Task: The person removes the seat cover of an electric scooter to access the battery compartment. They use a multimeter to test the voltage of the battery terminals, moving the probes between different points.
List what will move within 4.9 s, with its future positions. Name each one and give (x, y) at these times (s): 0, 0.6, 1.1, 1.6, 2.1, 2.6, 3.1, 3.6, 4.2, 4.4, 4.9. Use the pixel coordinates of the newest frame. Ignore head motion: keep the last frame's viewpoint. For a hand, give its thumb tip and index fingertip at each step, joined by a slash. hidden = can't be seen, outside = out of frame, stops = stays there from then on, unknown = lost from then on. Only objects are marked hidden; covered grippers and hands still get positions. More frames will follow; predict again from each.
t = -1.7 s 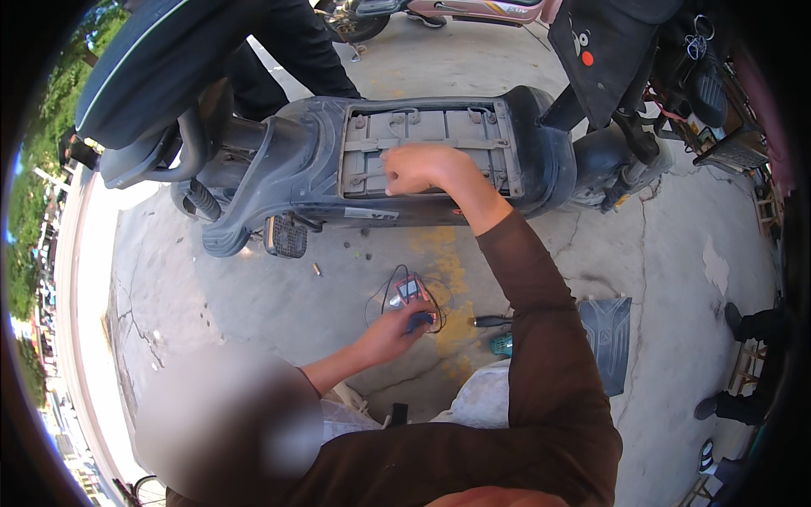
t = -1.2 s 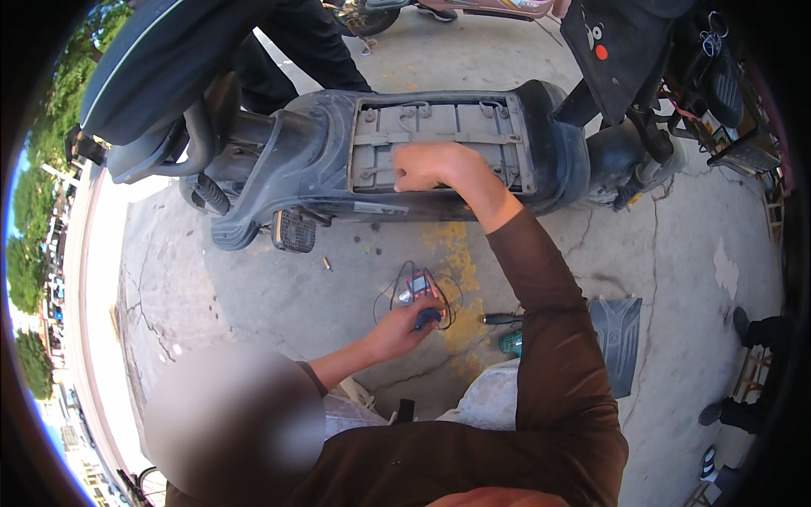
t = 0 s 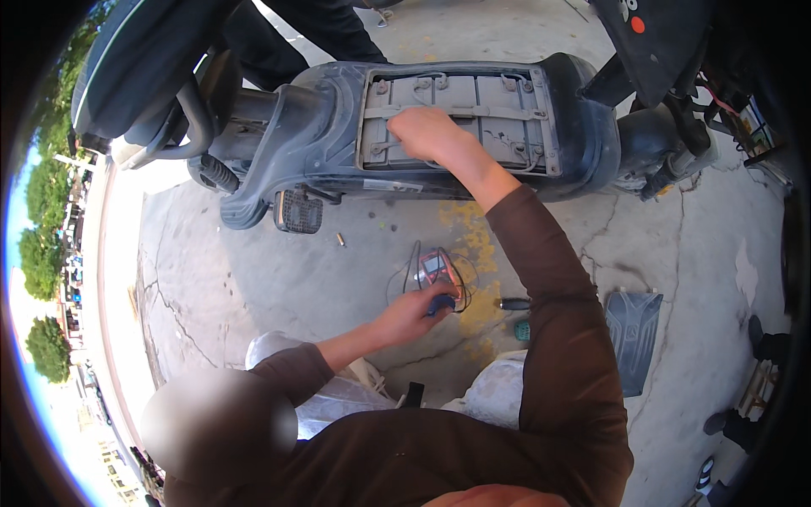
blue-handled test probe with black lead: (438, 303) (436, 295) (431, 301) (431, 306) (425, 306) (407, 297) (319, 211) (335, 191) (320, 186) (314, 190) (312, 182)
black red-tipped test probe with blue lead: (445, 300) (443, 292) (438, 297) (437, 301) (432, 301) (416, 294) (357, 231) (345, 220) (345, 207) (338, 158) (489, 50)
left hand: (446, 313)/(455, 294) (443, 304)/(451, 283) (435, 308)/(444, 286) (435, 313)/(443, 290) (431, 311)/(437, 291) (421, 305)/(427, 283) (339, 199)/(345, 184) (317, 176)/(329, 168) (308, 179)/(337, 171) (303, 183)/(330, 174) (320, 162)/(328, 155)
right hand: (413, 139)/(405, 137) (410, 142)/(401, 141) (394, 149)/(389, 149) (394, 145)/(388, 144) (395, 144)/(389, 143) (386, 158)/(378, 158) (397, 161)/(383, 149) (367, 224)/(337, 218) (360, 213)/(355, 213) (362, 186)/(353, 182) (478, 41)/(478, 30)

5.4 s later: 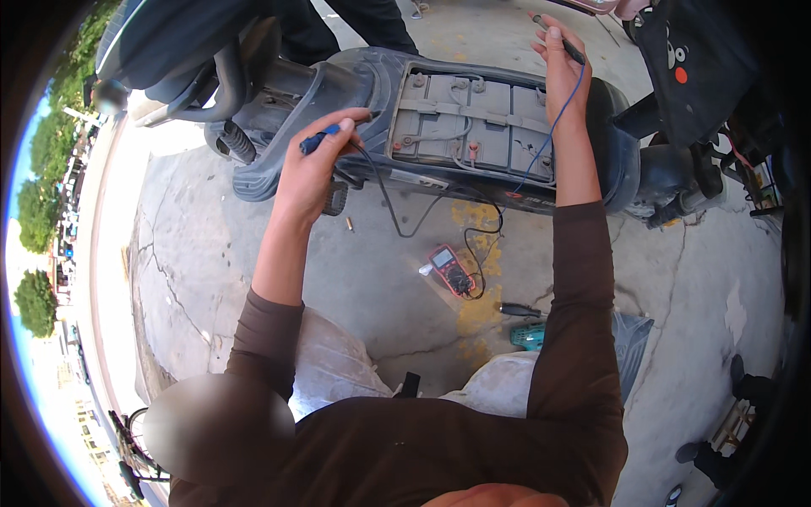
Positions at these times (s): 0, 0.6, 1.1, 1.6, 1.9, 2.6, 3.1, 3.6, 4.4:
blue-handled test probe with black lead: (327, 133) (372, 137) (382, 133) (381, 132) (380, 129) (397, 122) stops
black red-tipped test probe with blue lead: (565, 46) (461, 62) (451, 59) (431, 54) (442, 53) hidden hidden hidden hidden
left hand: (349, 120)/(366, 115) (388, 137)/(382, 139) (396, 133)/(386, 134) (394, 132)/(384, 134) (393, 129)/(382, 132) (403, 127)/(390, 126) unknown
right hand: (554, 28)/(546, 15) (447, 55)/(452, 59) (436, 58)/(447, 59) (418, 57)/(436, 53) (425, 53)/(444, 53) (409, 50)/(420, 46) stops

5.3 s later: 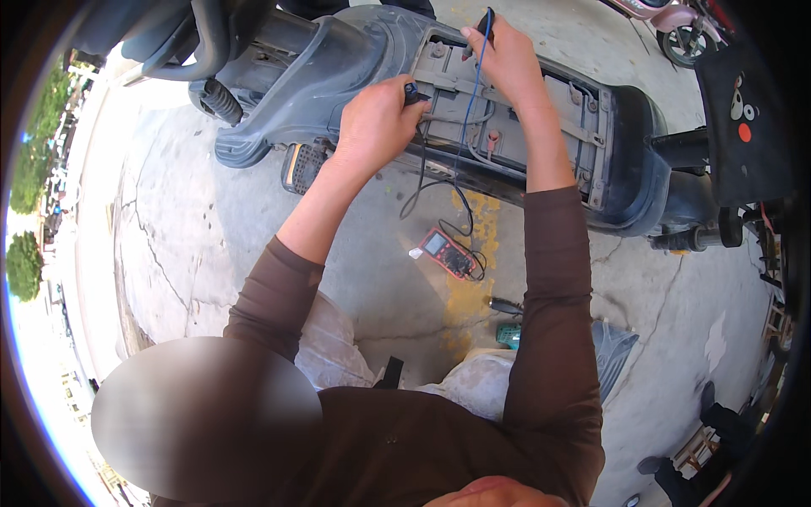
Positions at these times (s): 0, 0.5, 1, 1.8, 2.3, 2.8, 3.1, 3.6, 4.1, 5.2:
blue-handled test probe with black lead: (413, 95) (413, 97) (414, 97) (414, 93) (409, 92) (410, 91) (410, 91) (406, 91) (381, 109) (347, 132)
black red-tipped test probe with blue lead: (483, 28) (470, 28) (469, 28) hidden hidden hidden hidden (450, 41) (492, 19) (404, 83)
right hand: (463, 31)/(481, 33) (454, 27)/(466, 29) (452, 29)/(464, 29) (461, 23)/(471, 23) (461, 21)/(474, 25) (462, 19)/(471, 22) (461, 20)/(470, 22) (451, 31)/(464, 31) (481, 14)/(487, 10) (386, 141)/(372, 120)

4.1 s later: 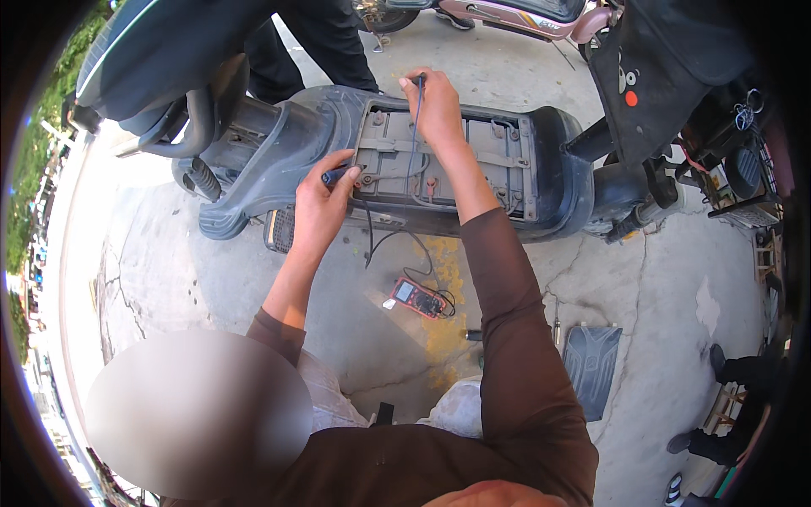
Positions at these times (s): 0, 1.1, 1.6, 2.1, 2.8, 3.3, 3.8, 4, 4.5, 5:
blue-handled test probe with black lead: (337, 174) (312, 193) (291, 201) (297, 205) (302, 207) (304, 207) (317, 205) (320, 202) (342, 207) (338, 235)
black red-tipped test probe with blue lead: (417, 82) (350, 150) (315, 179) (311, 194) (322, 197) (326, 196) (333, 196) (335, 192) (355, 198) (347, 223)
left hand: (357, 169)/(352, 155) (318, 201)/(337, 159) (303, 206)/(322, 170) (313, 203)/(337, 193) (311, 196)/(340, 192) (315, 197)/(344, 192) (332, 206)/(350, 198) (336, 204)/(350, 192) (315, 186)/(356, 179) (344, 209)/(370, 194)
right hand: (407, 80)/(413, 75) (342, 197)/(330, 182) (315, 177)/(332, 172) (326, 202)/(337, 196) (342, 208)/(337, 195) (348, 207)/(345, 197) (350, 205)/(338, 189) (352, 202)/(338, 185) (371, 195)/(363, 189) (384, 131)/(372, 102)

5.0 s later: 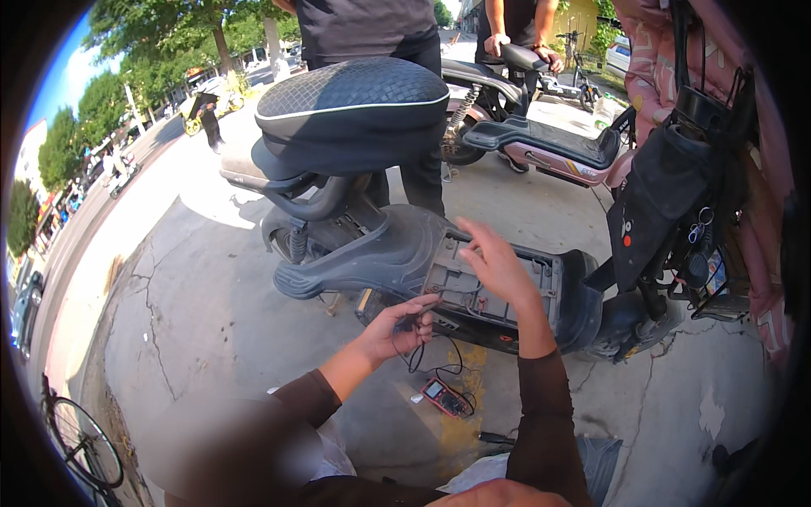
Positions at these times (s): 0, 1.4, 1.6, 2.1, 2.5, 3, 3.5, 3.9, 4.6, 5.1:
left hand: (418, 304)/(437, 298) (411, 293)/(424, 299) stops
right hand: (463, 254)/(458, 232) (448, 296)/(446, 290) (448, 297)/(446, 290) (448, 297)/(445, 291) (449, 297)/(445, 291) (449, 302)/(445, 296) (448, 299)/(445, 293) (446, 296)/(446, 290) (449, 287)/(451, 279) (417, 389)/(417, 367)

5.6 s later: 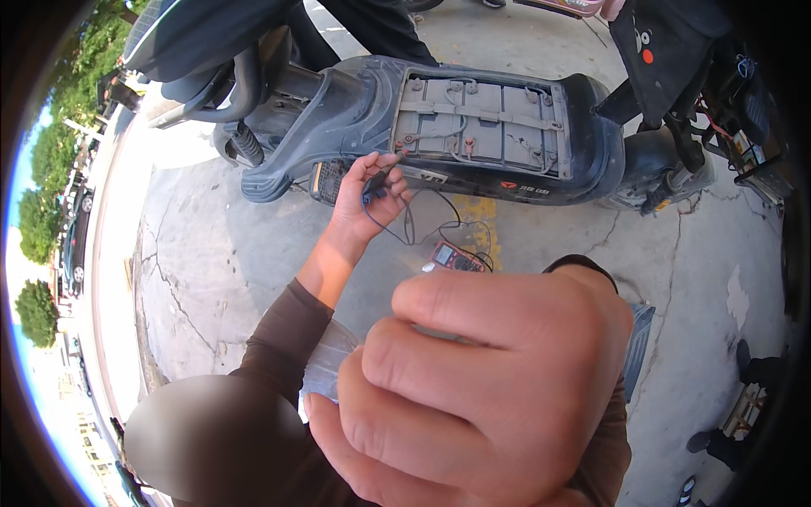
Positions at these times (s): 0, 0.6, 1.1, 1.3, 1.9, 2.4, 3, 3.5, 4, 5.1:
blue-handled test probe with black lead: (374, 190) (375, 190) (372, 193) (371, 193) (375, 192) (378, 194) (394, 219) (399, 258) (401, 261) (402, 252)
black red-tipped test probe with blue lead: (380, 177) (381, 178) (378, 181) (378, 181) (382, 181) (386, 182) (411, 203) (412, 253) (414, 258) (422, 235)
left hand: (376, 156)/(393, 159) (371, 159)/(386, 161) (369, 159)/(386, 163) (370, 158)/(387, 163) (375, 158)/(393, 162) (378, 159)/(395, 163) (415, 182)/(429, 208) (443, 240)/(439, 259) (449, 247)/(445, 263) (451, 219)/(453, 235)
right hand: (371, 423)/(355, 402) (368, 406)/(358, 381) (375, 384)/(369, 354) (377, 386)/(372, 355) (357, 375)/(347, 345) (371, 338)/(366, 307) (455, 72)/(470, 63) (515, 31)/(516, 27) (533, 27)/(531, 22) (539, 31)/(529, 17)

